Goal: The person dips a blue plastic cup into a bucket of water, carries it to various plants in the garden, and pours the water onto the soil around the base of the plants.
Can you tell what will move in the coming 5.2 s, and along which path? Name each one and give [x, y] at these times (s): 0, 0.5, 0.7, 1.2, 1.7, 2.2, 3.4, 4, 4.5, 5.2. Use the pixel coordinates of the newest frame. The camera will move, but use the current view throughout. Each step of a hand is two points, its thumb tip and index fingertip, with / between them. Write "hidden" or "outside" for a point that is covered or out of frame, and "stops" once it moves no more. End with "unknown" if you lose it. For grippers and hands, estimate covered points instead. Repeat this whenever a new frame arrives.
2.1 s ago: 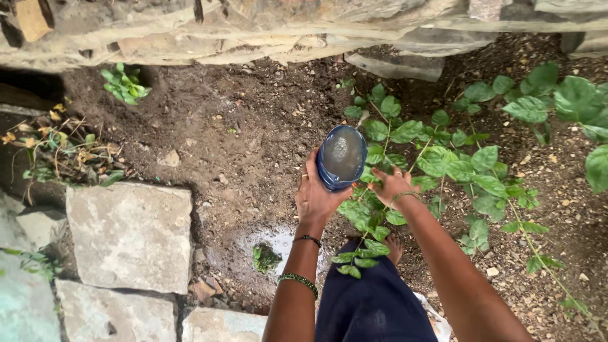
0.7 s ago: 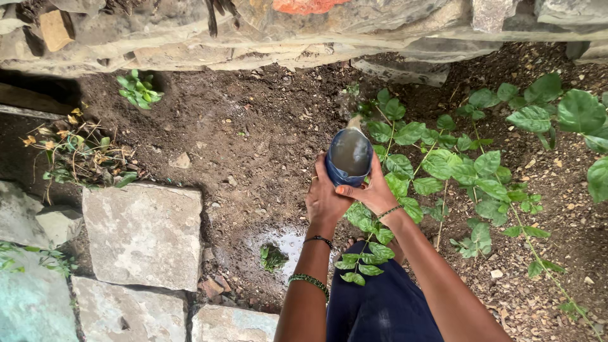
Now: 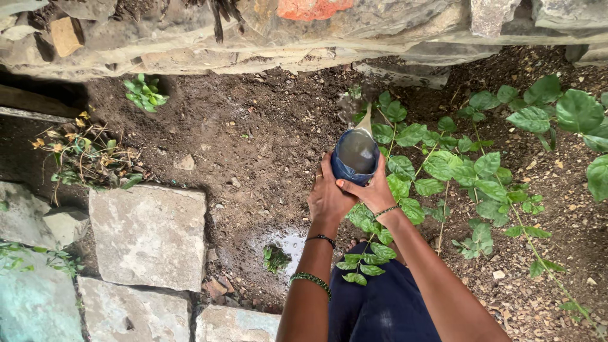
blue plastic cup: [355, 158] [358, 162] [359, 166] [360, 180] [363, 180] [383, 171] [367, 148] [352, 131] stops
left hand: [362, 187]/[326, 150] [364, 193]/[329, 154] [366, 196]/[329, 157] [389, 282]/[381, 235] [370, 253]/[364, 230] [361, 278]/[367, 244] [393, 187]/[335, 146] [370, 167]/[320, 127] [364, 171]/[317, 125] [362, 172]/[318, 124]
right hand: [339, 183]/[367, 146] [342, 186]/[369, 151] [344, 186]/[368, 153] [352, 193]/[375, 162] [356, 189]/[380, 158] [375, 185]/[391, 145] [357, 161]/[375, 120] [341, 143]/[365, 108] [334, 156]/[367, 112] [332, 152]/[367, 114]

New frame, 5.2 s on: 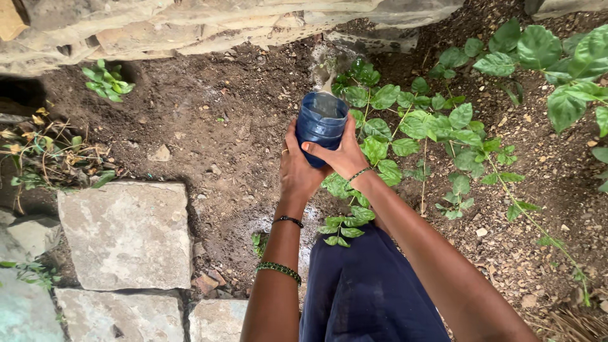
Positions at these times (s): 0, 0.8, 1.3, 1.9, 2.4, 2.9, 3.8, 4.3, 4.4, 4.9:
left hand: [338, 166]/[290, 120] [334, 170]/[290, 122] [333, 171]/[290, 123] [333, 172]/[290, 125] [335, 171]/[293, 121] [337, 172]/[293, 121] [331, 171]/[297, 116] stops

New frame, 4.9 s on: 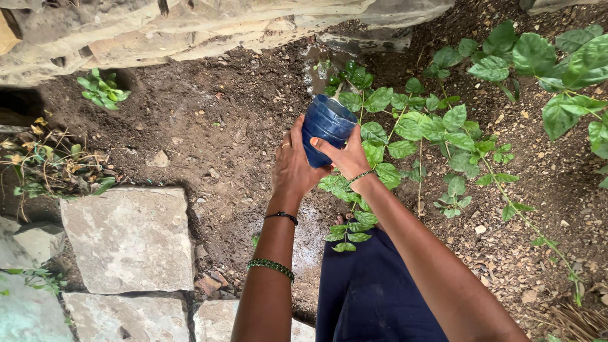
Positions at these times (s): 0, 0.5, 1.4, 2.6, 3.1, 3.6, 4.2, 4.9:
blue plastic cup: [329, 128] [330, 127] [327, 126] [328, 121] [333, 117] [359, 148] [412, 243] [374, 263]
left hand: [330, 174]/[297, 116] [330, 172]/[298, 114] [326, 172]/[296, 113] [325, 167]/[301, 105] [328, 163]/[304, 99] [331, 208]/[303, 148] [323, 267]/[316, 219] [296, 288]/[304, 238]
right hand: [312, 141]/[339, 121] [314, 138]/[340, 120] [314, 136]/[340, 118] [322, 125]/[337, 116] [326, 127]/[364, 94] [347, 178]/[375, 175] [383, 268]/[410, 275] [343, 280]/[365, 292]

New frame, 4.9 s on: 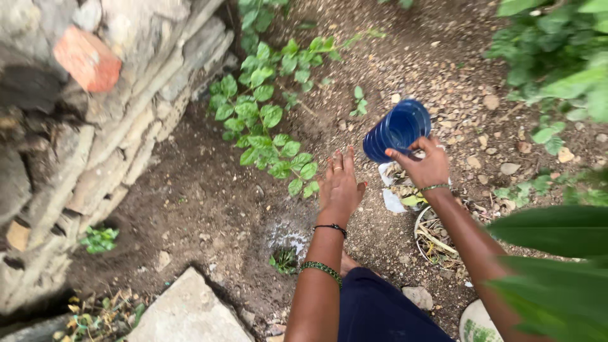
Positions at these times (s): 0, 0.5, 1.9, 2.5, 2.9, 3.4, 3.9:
blue plastic cup: [397, 131] [426, 147] [478, 297] [500, 291] [517, 287] [478, 311] [440, 250]
left hand: [365, 186]/[347, 148] [386, 204]/[378, 164] [486, 249]/[518, 243] [490, 252]/[515, 244] [503, 262]/[524, 255] [402, 261]/[425, 246] [288, 222]/[295, 202]
right hand: [388, 156]/[409, 158] [408, 182]/[432, 184] [469, 283]/[476, 287] [478, 285]/[481, 289] [488, 296]/[497, 301] [455, 326]/[470, 337] [419, 256]/[435, 263]

